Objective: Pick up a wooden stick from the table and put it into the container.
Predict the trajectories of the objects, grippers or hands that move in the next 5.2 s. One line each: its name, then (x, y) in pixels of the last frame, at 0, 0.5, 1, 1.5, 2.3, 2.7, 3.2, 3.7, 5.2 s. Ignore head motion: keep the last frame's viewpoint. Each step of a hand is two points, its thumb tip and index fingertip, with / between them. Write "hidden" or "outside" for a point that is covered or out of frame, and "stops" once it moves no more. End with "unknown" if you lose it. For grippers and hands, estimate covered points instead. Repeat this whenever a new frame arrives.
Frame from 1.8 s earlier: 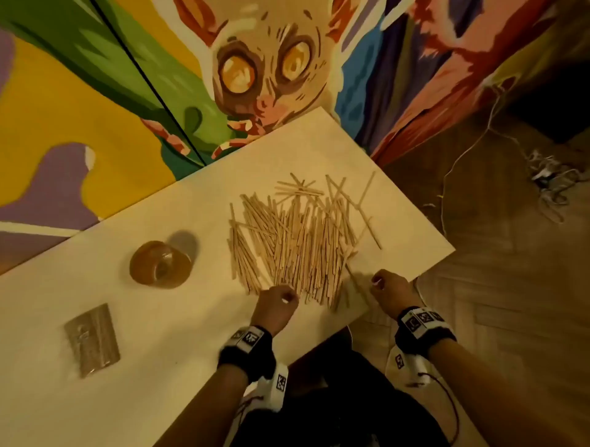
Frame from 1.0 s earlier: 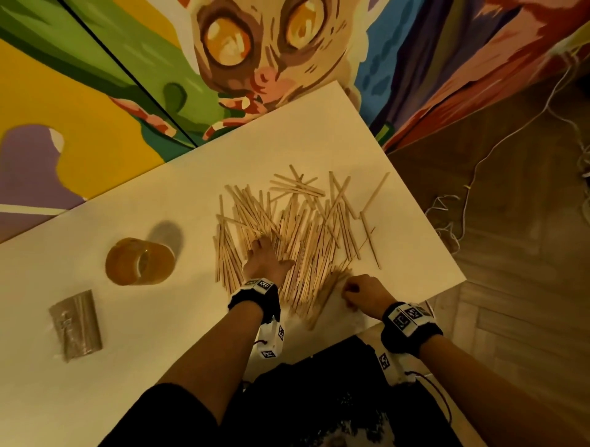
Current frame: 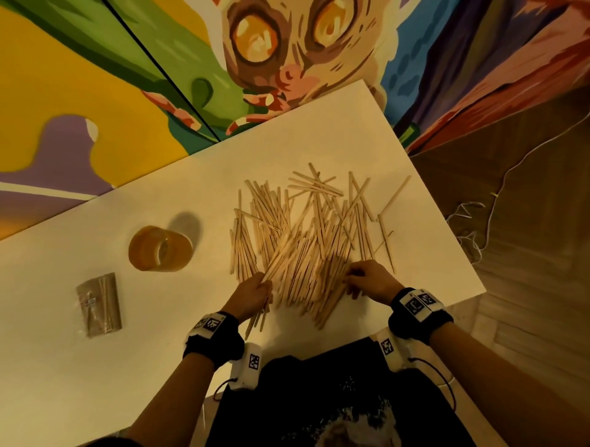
bundle of wooden sticks: (275, 269) (308, 284) (314, 288) (315, 289) (277, 294) (248, 304) (192, 323) (162, 329) (153, 248)
left hand: (267, 280)/(271, 287) (304, 298)/(305, 305) (324, 296)/(320, 298) (323, 295)/(318, 300) (256, 288)/(268, 290) (227, 302)/(238, 303) (178, 323)/(185, 317) (152, 328)/(157, 326) (151, 254)/(153, 240)
right hand: (347, 278)/(345, 284) (331, 236)/(321, 249) (322, 262)/(316, 276) (313, 276)/(323, 280) (277, 280)/(277, 284) (249, 289)/(249, 297) (191, 315)/(193, 316) (160, 328)/(165, 322) (272, 310)/(272, 314)

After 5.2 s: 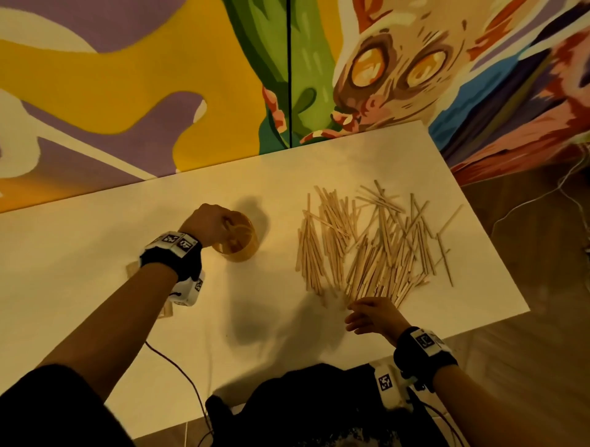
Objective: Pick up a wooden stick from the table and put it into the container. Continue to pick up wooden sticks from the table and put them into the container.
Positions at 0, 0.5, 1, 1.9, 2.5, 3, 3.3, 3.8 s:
bundle of wooden sticks: hidden hidden hidden (351, 265) (335, 285) (321, 316) (295, 328) (270, 316)
left hand: (232, 238)/(232, 226) (289, 248)/(291, 250) (376, 276)/(353, 259) (356, 271)/(347, 253) (337, 290)/(333, 300) (319, 333)/(327, 331) (289, 339)/(302, 341) (266, 330)/(274, 330)
right hand: (352, 306)/(348, 311) (412, 310)/(408, 316) (422, 319)/(420, 327) (422, 319)/(419, 325) (416, 307)/(416, 318) (329, 262)/(319, 281) (295, 293)/(288, 301) (270, 297)/(267, 297)

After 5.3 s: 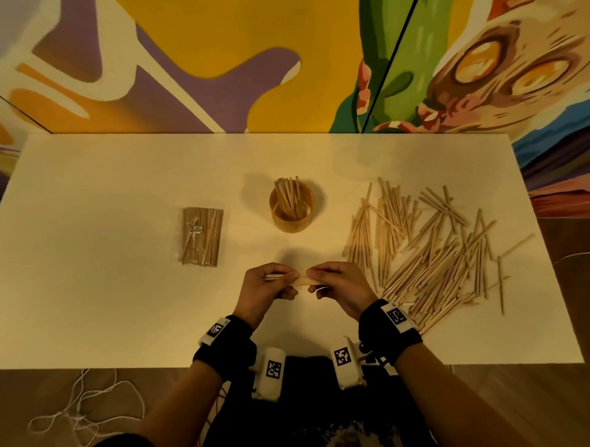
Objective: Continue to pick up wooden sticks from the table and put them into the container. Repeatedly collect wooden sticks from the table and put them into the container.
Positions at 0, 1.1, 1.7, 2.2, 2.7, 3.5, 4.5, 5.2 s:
bundle of wooden sticks: (301, 280) (301, 273) (286, 191) (298, 201) hidden hidden hidden hidden
bundle of wooden sticks: hidden hidden hidden hidden hidden hidden (403, 264) (402, 295)
left hand: (295, 274)/(296, 274) (293, 270)/(296, 268) (279, 185)/(281, 183) (307, 196)/(306, 192) (371, 234)/(371, 238) (425, 282)/(410, 263) (394, 279)/(388, 281) (408, 308)/(397, 306)
right hand: (309, 273)/(307, 273) (310, 269)/(305, 267) (381, 266)/(372, 266) (420, 313)/(409, 313) (473, 337)/(464, 338) (476, 332)/(476, 341) (466, 319)/(463, 328) (419, 274)/(409, 286)

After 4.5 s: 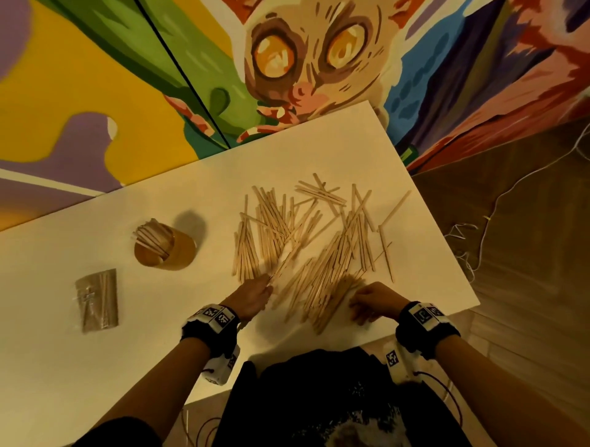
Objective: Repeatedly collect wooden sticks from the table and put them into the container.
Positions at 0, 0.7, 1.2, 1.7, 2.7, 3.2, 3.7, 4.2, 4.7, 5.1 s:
bundle of wooden sticks: (281, 267) (260, 306) (205, 313) (126, 310) (170, 308) (172, 305) (148, 307) (149, 306) (149, 304) (146, 282)
left hand: (271, 285)/(272, 287) (264, 317)/(264, 315) (214, 319)/(209, 308) (134, 281)/(126, 304) (184, 312)/(186, 314) (179, 324)/(183, 304) (135, 295)/(148, 304) (140, 309)/(147, 300) (140, 308)/(146, 299) (131, 288)/(130, 281)
right hand: (352, 300)/(351, 310) (269, 280)/(266, 293) (194, 319)/(198, 318) (182, 353)/(180, 360) (147, 290)/(162, 301) (157, 310)/(164, 309) (152, 299)/(156, 299) (158, 300)/(154, 299) (158, 300)/(154, 296) (169, 280)/(168, 274)

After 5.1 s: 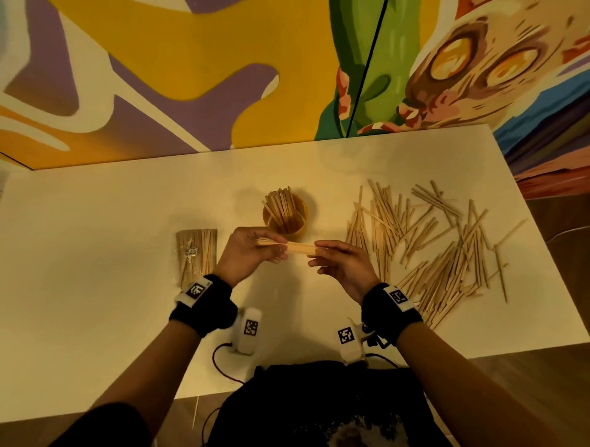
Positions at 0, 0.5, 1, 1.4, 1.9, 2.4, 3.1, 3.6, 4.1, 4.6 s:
bundle of wooden sticks: (297, 248) (275, 210) hidden hidden hidden hidden hidden hidden hidden hidden
bundle of wooden sticks: (357, 230) (357, 230) (357, 230) (357, 230) (364, 236) (376, 234) (408, 256) (477, 291) (471, 294) (414, 300)
left hand: (284, 251)/(285, 244) (265, 218)/(269, 217) (270, 202)/(271, 201) (333, 244)/(322, 257) (379, 247)/(352, 236) (369, 250)/(359, 243) (393, 264)/(393, 280) (463, 300)/(458, 304) (476, 300)/(466, 311) (398, 287)/(399, 310)
right hand: (319, 251)/(314, 245) (370, 293)/(363, 294) (390, 320)/(382, 324) (425, 321)/(420, 341) (473, 325)/(472, 343) (475, 308)/(478, 333) (501, 262)/(494, 275) (467, 260)/(462, 280) (456, 289)/(450, 290) (418, 287)/(416, 286)

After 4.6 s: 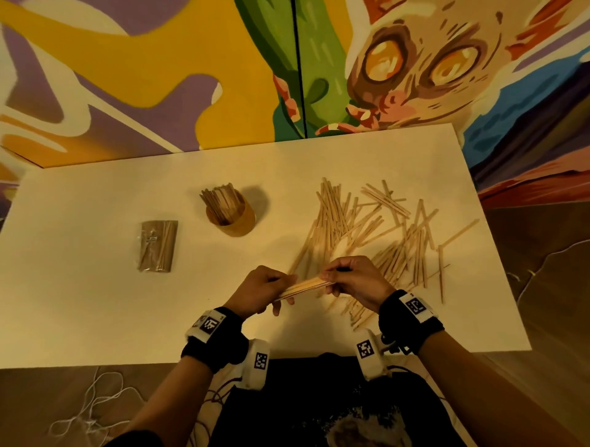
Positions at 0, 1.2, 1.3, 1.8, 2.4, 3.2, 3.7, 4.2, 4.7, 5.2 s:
bundle of wooden sticks: (305, 287) (213, 260) (213, 258) (216, 250) (206, 193) hidden hidden hidden hidden hidden
bundle of wooden sticks: hidden hidden hidden hidden hidden hidden hidden hidden (369, 268) (356, 242)
left hand: (297, 275)/(297, 297) (214, 262)/(219, 256) (215, 265)/(219, 257) (217, 254)/(221, 248) (207, 195)/(208, 191) (237, 178)/(238, 182) (354, 278)/(343, 267) (382, 289)/(372, 261) (362, 272)/(362, 263) (355, 259)/(351, 263)
right hand: (321, 277)/(321, 276) (229, 260)/(229, 257) (229, 262)/(228, 257) (231, 254)/(230, 251) (320, 263)/(311, 269) (392, 297)/(385, 303) (414, 314)/(412, 321) (419, 315)/(415, 321) (417, 313)/(414, 319) (400, 263)/(394, 271)

